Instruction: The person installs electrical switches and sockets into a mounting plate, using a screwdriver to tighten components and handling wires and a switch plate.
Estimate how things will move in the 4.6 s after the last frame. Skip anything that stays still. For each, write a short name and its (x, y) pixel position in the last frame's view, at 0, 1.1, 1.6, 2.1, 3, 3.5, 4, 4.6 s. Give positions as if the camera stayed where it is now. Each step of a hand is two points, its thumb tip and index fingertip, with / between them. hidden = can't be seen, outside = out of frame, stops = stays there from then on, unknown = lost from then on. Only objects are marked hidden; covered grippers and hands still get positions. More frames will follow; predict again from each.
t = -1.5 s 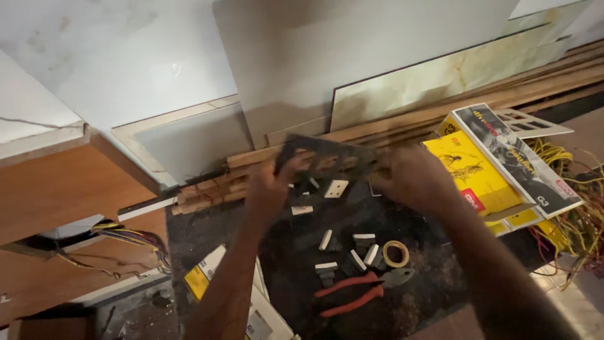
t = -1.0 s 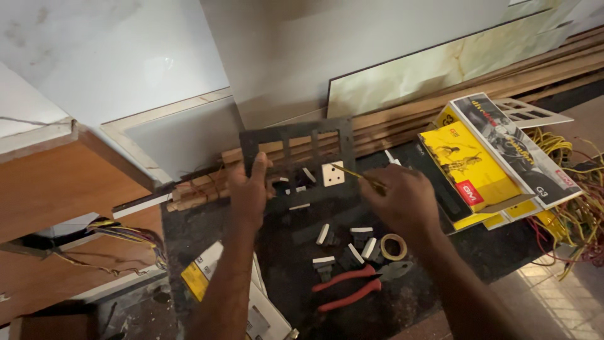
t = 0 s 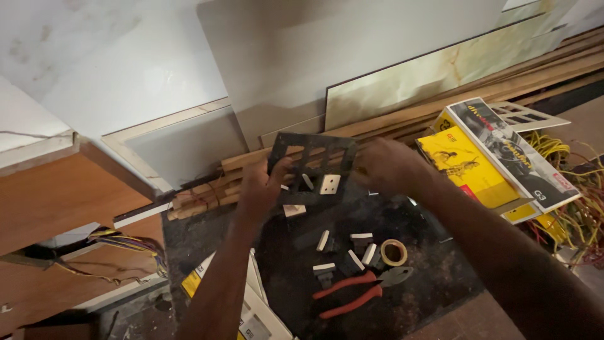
black modular mounting plate: (311, 168) (318, 166) (322, 162) (307, 165) (305, 163) (325, 161) (303, 165) (294, 172)
yellow screwdriver: (363, 170) (370, 156) (389, 160) (373, 179) (363, 187) (379, 158) (375, 187) (358, 200)
left hand: (289, 161)/(287, 164) (294, 158)/(289, 157) (292, 159)/(292, 165) (280, 152)/(278, 166) (277, 149)/(278, 163) (299, 154)/(292, 156) (269, 157)/(274, 168) (261, 165)/(267, 177)
right hand: (353, 175)/(364, 173) (372, 165)/(364, 159) (378, 172)/(375, 162) (368, 182)/(371, 176) (360, 190)/(363, 186) (373, 170)/(384, 162) (368, 189)/(377, 189) (356, 204)/(358, 198)

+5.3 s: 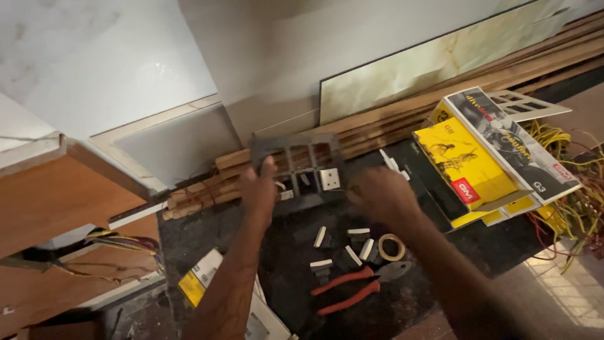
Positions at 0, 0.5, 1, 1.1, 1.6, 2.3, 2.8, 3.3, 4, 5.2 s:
black modular mounting plate: (299, 172) (295, 169) (300, 160) (307, 159) (273, 164) (240, 170) (239, 180) (303, 199) (322, 200) (318, 204)
yellow screwdriver: (353, 193) (364, 204) (366, 171) (358, 160) (356, 167) (304, 199) (325, 184) (355, 176) (330, 194) (344, 197)
white three-pin socket module: (329, 179) (329, 171) (337, 169) (347, 171) (341, 186) (349, 199) stops
white fan regulator module with knob: (289, 202) (289, 202) (289, 202) (289, 202) (289, 202) (289, 202) (319, 192) (354, 195) (319, 211) (329, 217)
left hand: (271, 157)/(273, 167) (263, 161)/(271, 172) (266, 159)/(273, 171) (271, 165)/(278, 176) (239, 182)/(248, 190) (198, 198)/(215, 200) (199, 203)/(214, 208) (263, 196)/(279, 205) (294, 206)/(293, 205) (296, 211)/(298, 218)
right hand: (351, 195)/(358, 195) (364, 209)/(365, 202) (351, 195)/(364, 182) (338, 187)/(356, 173) (341, 187)/(346, 180) (293, 222)/(303, 193) (316, 201)/(322, 201) (367, 190)/(354, 199) (321, 228)/(332, 189) (347, 217)/(340, 219)

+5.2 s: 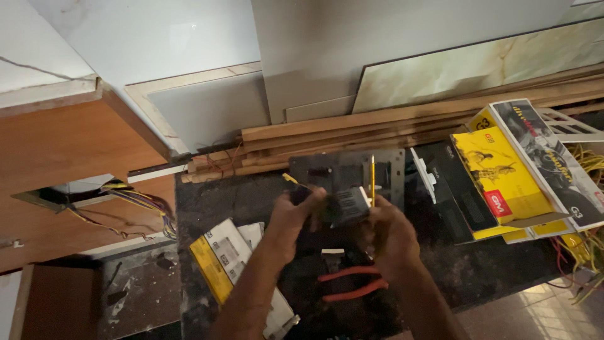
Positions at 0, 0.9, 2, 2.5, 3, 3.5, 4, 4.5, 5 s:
black modular mounting plate: (345, 189) (341, 182) (352, 208) (358, 210) (361, 210) (360, 209) (356, 201) (347, 195) (347, 192)
yellow screwdriver: (373, 187) (375, 179) (418, 161) (395, 177) (364, 177) (338, 185) (338, 176) (344, 168) (349, 163)
white fan regulator module with knob: (355, 204) (362, 194) (384, 171) (366, 188) (354, 194) (336, 195) (323, 190) (316, 187) (317, 190)
left hand: (323, 192)/(322, 200) (289, 173)/(311, 173) (326, 194)/(328, 195) (320, 187)/(330, 192) (315, 186)/(334, 201) (306, 188)/(328, 203) (290, 186)/(315, 193) (305, 182)/(304, 176) (309, 183)/(305, 171)
right hand: (373, 207)/(364, 208) (376, 196)/(370, 206) (406, 164)/(399, 181) (370, 200)/(374, 187) (348, 209)/(362, 181) (328, 212)/(345, 185) (333, 193)/(342, 181) (328, 183)/(331, 187) (329, 179)/(331, 190)

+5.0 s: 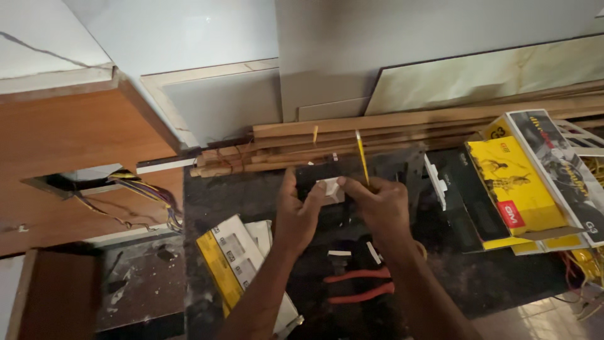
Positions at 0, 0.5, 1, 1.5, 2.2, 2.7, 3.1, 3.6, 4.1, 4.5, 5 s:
black modular mounting plate: (361, 194) (363, 192) (351, 174) (351, 171) (352, 173) (353, 178) (346, 188) (315, 182) (303, 168) (307, 175) (315, 181)
yellow screwdriver: (363, 164) (365, 167) (370, 155) (368, 157) (347, 164) (347, 161) (340, 168) (426, 164) (395, 181) (414, 187) (397, 181)
white three-pin socket module: (384, 189) (384, 189) (384, 189) (384, 189) (384, 189) (384, 189) (384, 189) (384, 189) (388, 181) (409, 184) (390, 198)
white fan regulator module with knob: (330, 190) (333, 190) (323, 177) (325, 177) (323, 172) (322, 176) (317, 175) (283, 179) (265, 173) (274, 173) (287, 175)
left hand: (322, 182)/(319, 170) (324, 187)/(323, 166) (319, 171)/(308, 167) (325, 167)/(306, 167) (315, 181)/(305, 173) (324, 182)/(302, 180) (317, 184)/(300, 174) (282, 186)/(278, 184) (263, 181)/(258, 175) (271, 181)/(265, 174) (285, 181)/(276, 174)
right hand: (342, 179)/(344, 190) (345, 183)/(345, 189) (332, 172)/(337, 171) (332, 170)/(337, 166) (332, 184)/(335, 178) (336, 184)/(342, 178) (331, 186)/(335, 181) (404, 177)/(410, 175) (378, 189)/(389, 186) (422, 181)/(406, 187) (392, 182)/(397, 205)

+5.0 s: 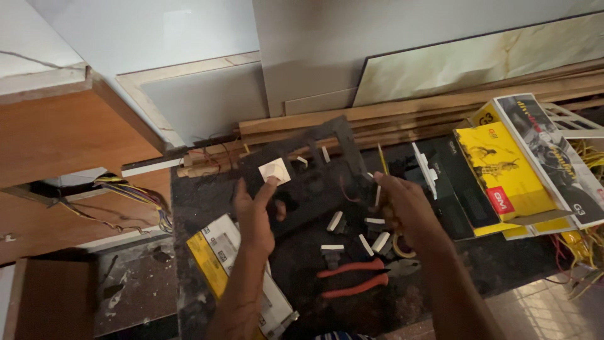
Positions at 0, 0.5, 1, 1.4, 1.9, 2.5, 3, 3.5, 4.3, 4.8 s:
black modular mounting plate: (304, 178) (310, 177) (311, 174) (313, 164) (316, 161) (320, 163) (326, 166) (336, 171) (337, 160) (335, 161)
yellow screwdriver: (386, 175) (388, 171) (373, 172) (350, 178) (358, 179) (347, 178) (325, 187) (334, 184) (343, 168) (337, 170)
white three-pin socket module: (375, 194) (372, 192) (358, 187) (340, 206) (339, 200) (329, 191) (316, 197) (320, 200) (311, 187) (308, 191)
white fan regulator module with knob: (275, 173) (286, 172) (283, 171) (290, 167) (294, 166) (299, 168) (301, 167) (308, 170) (310, 154) (307, 163)
left hand: (273, 180)/(264, 172) (284, 181)/(269, 165) (281, 180)/(273, 169) (273, 176)/(280, 165) (277, 177)/(278, 162) (282, 180)/(279, 168) (282, 178)/(289, 168) (285, 178)/(294, 168) (306, 181)/(294, 177) (301, 183)/(286, 181)
right hand: (381, 175)/(387, 198) (377, 170)/(376, 191) (362, 194)/(362, 193) (348, 188)/(350, 213) (345, 181)/(344, 208) (323, 196)/(332, 191) (310, 212)/(329, 190) (314, 211)/(334, 198) (318, 180)/(321, 184) (312, 181)/(321, 182)

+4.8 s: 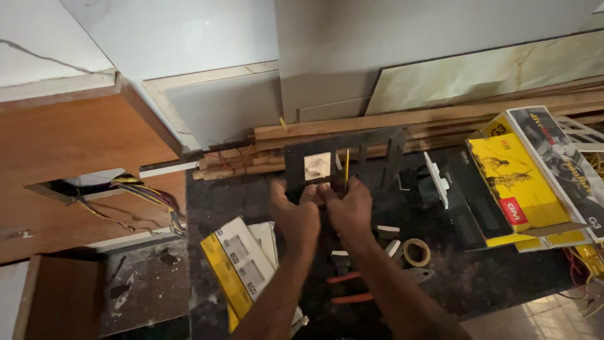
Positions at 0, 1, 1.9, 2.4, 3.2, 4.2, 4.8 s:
black modular mounting plate: (345, 165) (343, 177) (342, 178) (334, 169) (333, 168) (351, 169) (336, 175)
yellow screwdriver: (346, 174) (335, 177) (333, 173) (331, 180) (326, 183) (375, 198) (366, 198)
white three-pin socket module: (318, 194) (316, 199) (314, 193) (314, 190) (311, 187) (330, 188) (321, 198)
narrow white and black switch module: (342, 228) (342, 228) (342, 228) (342, 228) (342, 228) (363, 212) (368, 205)
left hand: (311, 185)/(297, 184) (310, 189)/(296, 181) (313, 193)/(297, 189) (317, 197)/(299, 196) (305, 195)/(288, 197) (309, 166)/(313, 168) (293, 180)/(299, 189)
right hand: (322, 184)/(330, 186) (319, 190)/(328, 170) (318, 185)/(328, 174) (317, 194)/(328, 191) (318, 193)/(327, 193) (355, 212)/(362, 211) (365, 201)/(362, 211)

